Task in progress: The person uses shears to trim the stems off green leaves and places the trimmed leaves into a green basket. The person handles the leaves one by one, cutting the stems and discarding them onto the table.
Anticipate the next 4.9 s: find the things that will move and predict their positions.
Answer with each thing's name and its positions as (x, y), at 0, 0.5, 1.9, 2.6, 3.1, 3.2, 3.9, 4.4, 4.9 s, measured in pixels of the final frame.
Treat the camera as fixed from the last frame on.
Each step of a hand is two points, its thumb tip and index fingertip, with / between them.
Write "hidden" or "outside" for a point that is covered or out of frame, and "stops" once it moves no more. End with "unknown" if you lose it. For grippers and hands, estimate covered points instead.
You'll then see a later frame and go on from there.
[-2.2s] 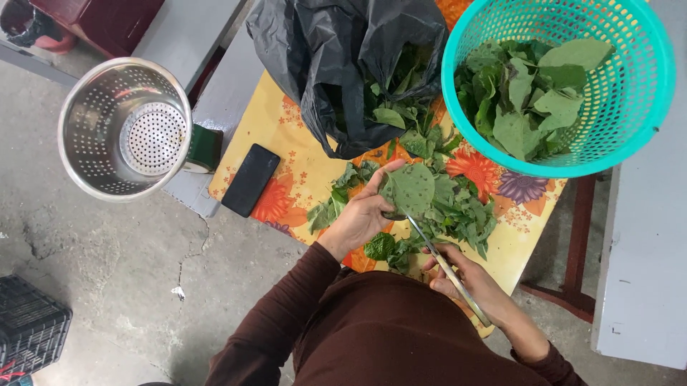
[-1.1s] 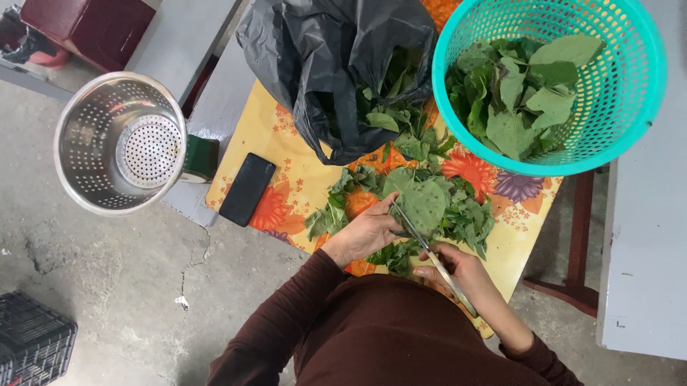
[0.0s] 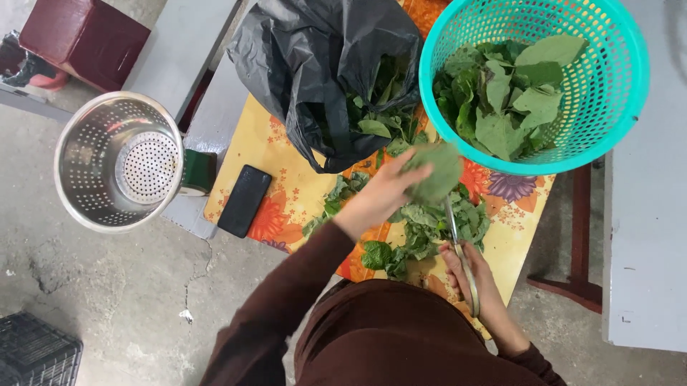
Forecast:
metal shears: (458, 249) (458, 258) (463, 251) (468, 236) (477, 200) (480, 199) (531, 194) (447, 210) (464, 183)
green leaf with dark spots: (435, 172) (493, 92) stops
small green leaf: hidden hidden (407, 152) (412, 168) (414, 215) (413, 218) (509, 31) stops
small dark green leaf: hidden hidden hidden hidden hidden hidden (380, 126) (397, 188) (410, 209)
left hand: (430, 168)/(416, 150) (392, 184)/(388, 170) (402, 162)/(395, 145) (405, 171)/(402, 170) (399, 224)/(409, 227) (399, 229)/(408, 231) (366, 140)/(364, 128) (378, 193)/(385, 192) (385, 209)/(392, 211)
right hand: (443, 251)/(440, 250) (441, 255)/(441, 259) (449, 255)/(447, 257) (450, 236)/(449, 237) (436, 214)/(450, 199) (435, 212)/(451, 196) (491, 193)/(506, 184) (413, 219)/(440, 193) (417, 200)/(440, 182)

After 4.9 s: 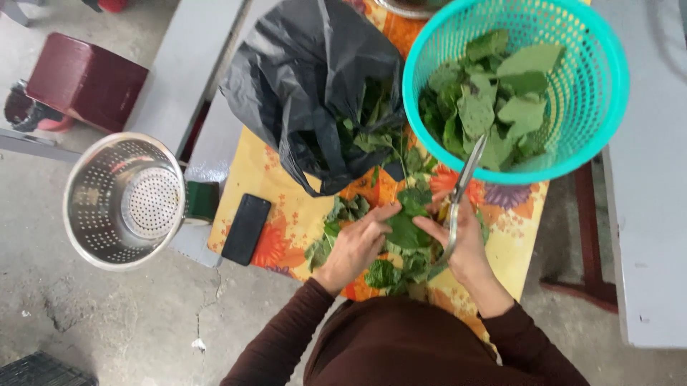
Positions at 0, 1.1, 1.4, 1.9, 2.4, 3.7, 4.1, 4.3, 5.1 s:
metal shears: (456, 198) (463, 239) (465, 247) (468, 248) (477, 236) (468, 247) (464, 262) (468, 267) (495, 246)
small dark green leaf: (406, 228) (474, 140) stops
small leafy sprig: hidden (349, 171) (334, 173) (350, 128) hidden hidden hidden hidden hidden
bunch of green leaves: hidden hidden hidden hidden hidden (331, 112) (393, 195) (403, 203) (392, 181)
left hand: (382, 230)/(388, 232) (374, 194)/(371, 188) (367, 192)/(352, 186) (367, 152)/(357, 137) (364, 83)/(357, 72) (323, 108)/(302, 106) (367, 192)/(367, 176) (387, 221)/(384, 192) (406, 181)/(409, 183)
right hand: (412, 219)/(433, 199) (438, 249)/(450, 231) (440, 256)/(454, 239) (449, 253)/(457, 238) (457, 242)/(464, 231) (451, 246)/(458, 236) (444, 271)/(451, 255) (447, 274)/(456, 260) (473, 254)/(484, 239)

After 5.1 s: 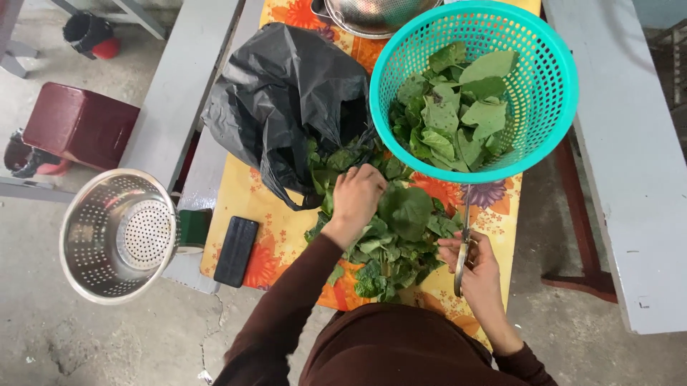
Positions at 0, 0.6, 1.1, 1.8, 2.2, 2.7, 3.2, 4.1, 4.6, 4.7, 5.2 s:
metal shears: (465, 241) (428, 207) (455, 215) (438, 225) (446, 203) (417, 257) (433, 238) (461, 205) (461, 206) (461, 204) (448, 249)
broad veined green leaf: hidden (378, 236) (399, 216) (396, 215) (403, 229) (383, 188) (380, 191) (400, 204) (400, 205) (400, 205) (379, 192)
left hand: (379, 188)/(383, 190) (363, 213)/(372, 209) (367, 226)/(358, 207) (391, 219)/(388, 212) (393, 225)/(396, 217) (378, 208)/(371, 175) (381, 213)/(366, 176) (387, 217)/(372, 189) (379, 224)/(368, 188) (381, 223)/(369, 188) (375, 210)/(360, 179)
right hand: (445, 251)/(455, 236) (395, 228)/(405, 210) (408, 217)/(434, 209) (391, 227)/(417, 214) (406, 204)/(426, 195) (398, 259)/(396, 240) (412, 242)/(414, 225) (418, 216)/(438, 201) (416, 216)/(435, 202) (417, 215)/(436, 203) (424, 258)/(422, 236)

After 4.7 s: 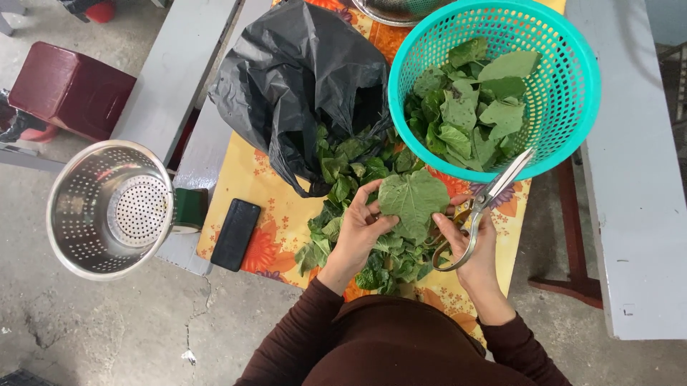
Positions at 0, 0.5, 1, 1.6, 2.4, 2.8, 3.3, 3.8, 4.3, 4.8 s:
metal shears: (480, 205) (459, 249) (432, 259) (431, 248) (439, 242) (500, 167) (468, 261) (434, 272) (432, 263) (432, 252)
broad veined green leaf: (413, 200) (393, 186) (395, 183) (403, 189) (417, 197) (443, 110) stops
large heart-shaped green leaf: (427, 203) (427, 203) (427, 203) (427, 203) (427, 203) (427, 203) (418, 199) (402, 178) (404, 180) (408, 183)
left hand: (395, 218)/(385, 181) (392, 204)/(378, 170) (393, 201)/(381, 167) (402, 209)/(392, 172) (419, 219)/(411, 182) (419, 175)/(415, 152) (399, 195)/(392, 194) (385, 188)/(370, 169) (390, 189)/(374, 170) (396, 192)/(382, 171)
right hand: (433, 212)/(453, 202) (436, 256)/(433, 234) (412, 265)/(419, 251) (413, 257)/(421, 247) (419, 243)/(422, 234) (489, 162)/(473, 175) (461, 253)/(454, 245) (412, 269)/(413, 260) (412, 266)/(417, 268) (414, 260)/(420, 258)

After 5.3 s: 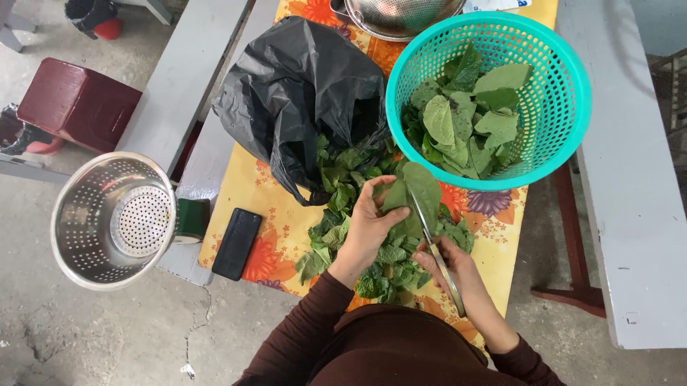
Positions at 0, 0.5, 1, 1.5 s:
metal shears: (433, 247) (449, 231) (495, 175) (448, 249)
large heart-shaped green leaf: (414, 195) (438, 189) (446, 119) (446, 119)
left hand: (407, 209)/(395, 182) (417, 171)/(417, 171) (376, 160)/(378, 152) (391, 207)/(375, 167)
right hand: (415, 254)/(419, 254) (420, 224)/(433, 225) (492, 173)/(464, 185) (429, 254)/(427, 253)

